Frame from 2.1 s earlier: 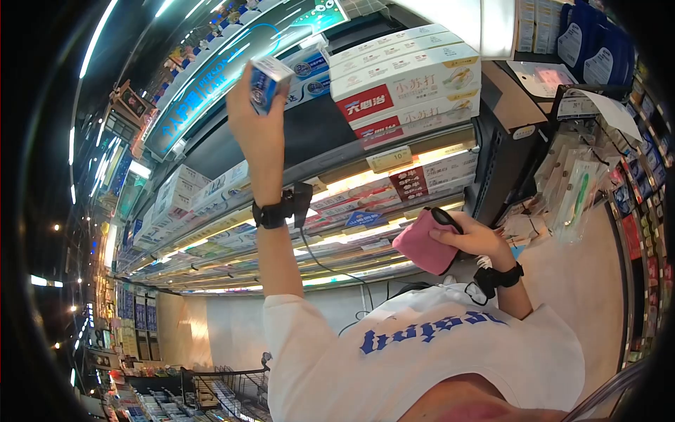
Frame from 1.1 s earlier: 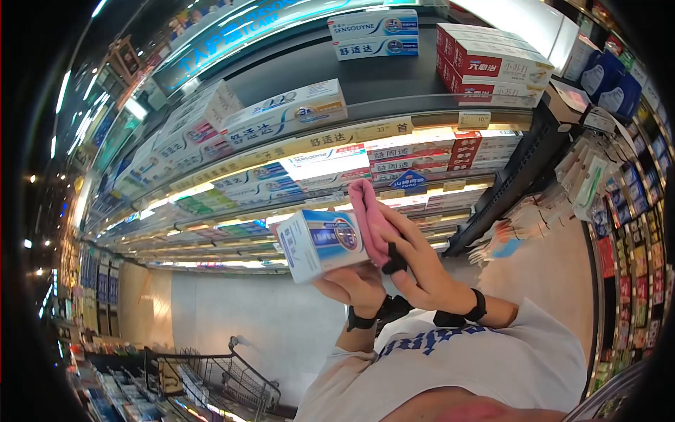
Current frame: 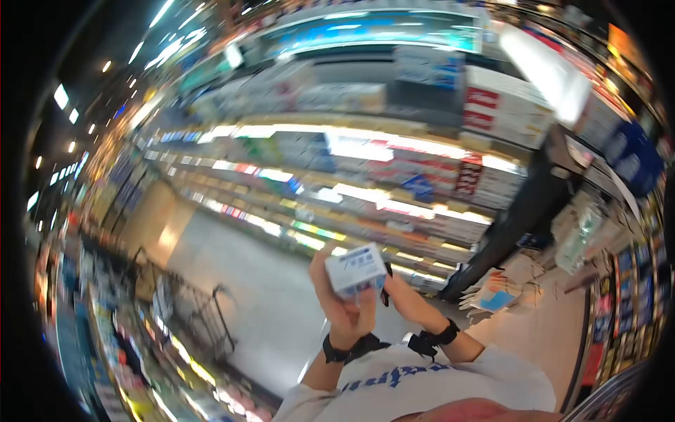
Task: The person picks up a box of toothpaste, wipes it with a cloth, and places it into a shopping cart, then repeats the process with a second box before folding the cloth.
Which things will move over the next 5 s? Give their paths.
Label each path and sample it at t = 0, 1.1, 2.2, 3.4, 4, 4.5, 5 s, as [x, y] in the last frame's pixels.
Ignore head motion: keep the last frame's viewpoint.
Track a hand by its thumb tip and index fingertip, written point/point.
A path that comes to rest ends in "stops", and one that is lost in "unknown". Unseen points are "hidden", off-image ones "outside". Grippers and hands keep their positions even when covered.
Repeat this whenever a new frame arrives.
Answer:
blue and white Sensodyne toothpaste box: [356, 271] [140, 297] [123, 236] [145, 291] [138, 289] hidden hidden
pink cloth with black trim: [387, 283] [171, 289] [132, 238] [142, 288] [134, 288] [154, 284] [181, 262]
left hand: [371, 287]/[315, 253] [133, 305]/[135, 295] [122, 238]/[120, 241] [114, 285]/[114, 292] [124, 283]/[126, 289] [151, 272]/[152, 280] [182, 255]/[187, 258]
right hand: [381, 274]/[366, 268] [167, 280]/[169, 285] [128, 241]/[130, 239] [142, 289]/[146, 286] [131, 287]/[134, 289] [150, 281]/[153, 289] [177, 268]/[183, 274]

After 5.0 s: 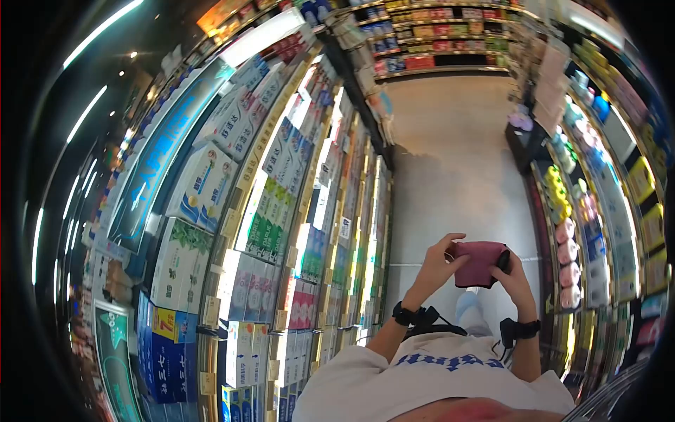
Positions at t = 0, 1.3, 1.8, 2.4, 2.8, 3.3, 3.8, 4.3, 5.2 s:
blue and white Sensodyne toothpaste box: hidden [244, 75] [244, 75] [244, 75] [244, 73] [294, 35] [406, 61] [451, 98] [380, 109]
pink cloth with black trim: [479, 264] [397, 91] [356, 74] [349, 53] [346, 53] [337, 56] [392, 51] [434, 84] [396, 147]
left hand: [468, 257]/[466, 236] [345, 68]/[342, 66] [314, 50]/[312, 48] [272, 48]/[254, 47] [260, 58]/[248, 59] [302, 16]/[291, 16] [401, 40]/[410, 48] [445, 79]/[462, 76] [375, 104]/[377, 79]
right hand: [492, 267]/[493, 251] [396, 85]/[394, 89] [359, 70]/[356, 75] [349, 50]/[347, 56] [348, 50]/[345, 54] [339, 52]/[337, 58] [400, 48]/[392, 53] [425, 70]/[435, 92] [375, 134]/[394, 154]

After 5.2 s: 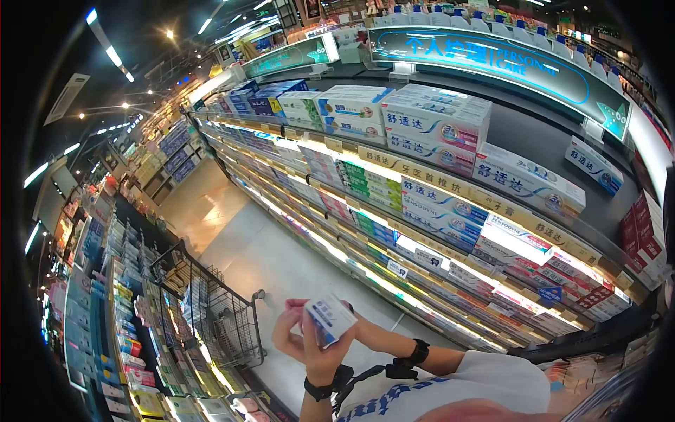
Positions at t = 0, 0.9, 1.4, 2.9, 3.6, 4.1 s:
blue and white Sensodyne toothpaste box: [329, 320] [160, 315] [157, 293] [130, 248] [174, 281] [174, 287]
pink cloth with black trim: [298, 307] [180, 309] [151, 281] [139, 242] [180, 276] [172, 281]
left hand: [344, 322]/[296, 316] [173, 311]/[150, 313] [168, 296]/[148, 287] [134, 253]/[129, 255] [139, 273]/[136, 280] [152, 271]/[150, 279]
right hand: [333, 304]/[315, 310] [174, 298]/[180, 304] [151, 280]/[151, 278] [135, 246]/[137, 249] [173, 283]/[181, 282] [168, 280]/[170, 283]

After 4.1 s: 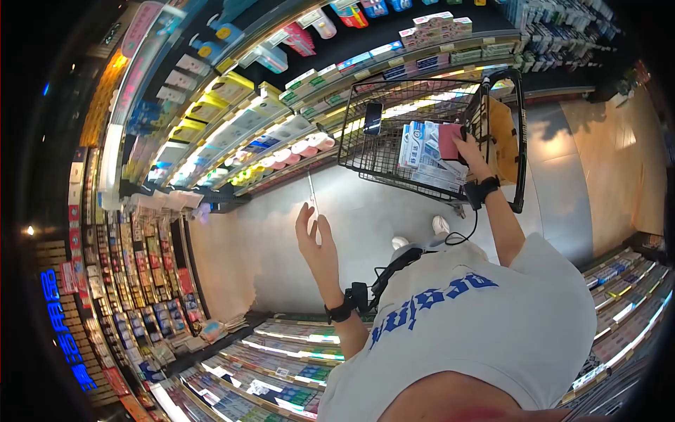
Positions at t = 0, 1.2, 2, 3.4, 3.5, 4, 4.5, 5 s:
blue and white Sensodyne toothpaste box: hidden hidden [169, 399] [189, 414] [193, 418] outside [162, 375] [159, 323]
pink cloth with black trim: [450, 141] [227, 351] [188, 337] [173, 364] [175, 363] [177, 364] [174, 374] [172, 329]
left hand: [321, 218]/[306, 205] [232, 353]/[229, 353] [192, 345]/[192, 347] [184, 408]/[187, 416] [189, 410]/[191, 419] [172, 414]/[170, 420] [159, 376]/[156, 383] [163, 323]/[161, 317]
right hand: [452, 136]/[453, 132] [225, 352]/[226, 353] [185, 335]/[188, 338] [172, 363]/[175, 366] [174, 362]/[176, 365] [176, 363]/[179, 365] [172, 371]/[176, 376] [169, 328]/[174, 327]

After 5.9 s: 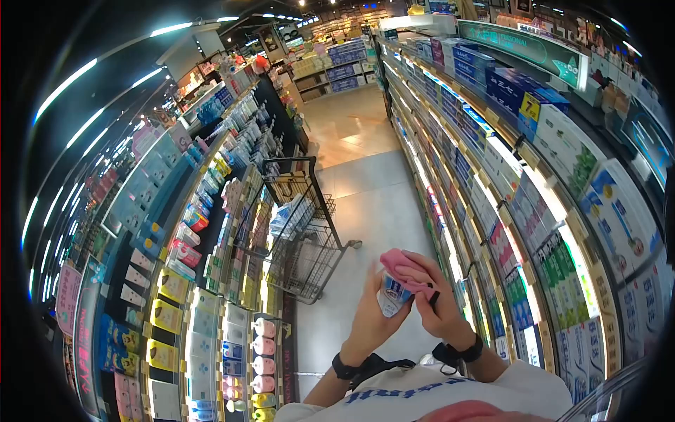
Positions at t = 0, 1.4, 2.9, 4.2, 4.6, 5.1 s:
blue and white Sensodyne toothpaste box: [394, 294] [305, 120] [297, 106] [283, 182] [267, 186] hidden
pink cloth with black trim: [408, 272] [326, 145] hidden [296, 181] [274, 211] [274, 266]
left hand: [411, 300]/[386, 264] [313, 129]/[293, 126] [305, 113]/[291, 111] [301, 188]/[295, 205] [282, 213]/[277, 224] [274, 254]/[267, 264]
right hand: [415, 289]/[406, 264] [322, 137]/[315, 145] [303, 121]/[300, 131] [282, 181]/[284, 188] [266, 208]/[267, 213] [259, 263]/[274, 270]

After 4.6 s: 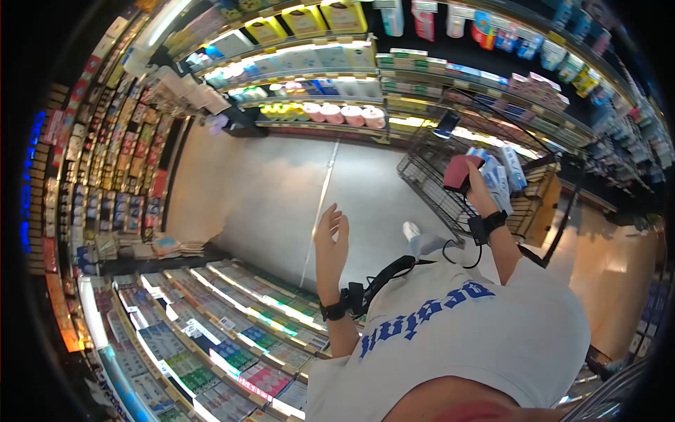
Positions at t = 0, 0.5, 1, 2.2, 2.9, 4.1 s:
pink cloth with black trim: [460, 173] [256, 199] [188, 243] [138, 229] [123, 228] [128, 246]
left hand: [346, 219]/[337, 205] [272, 199]/[259, 190] [177, 253]/[175, 249] [128, 235]/[127, 234] [119, 236]/[118, 235] [127, 249]/[125, 260]
right hand: [467, 160]/[459, 160] [260, 179]/[257, 197] [189, 232]/[190, 230] [147, 219]/[145, 221] [127, 215]/[126, 216] [127, 244]/[128, 253]

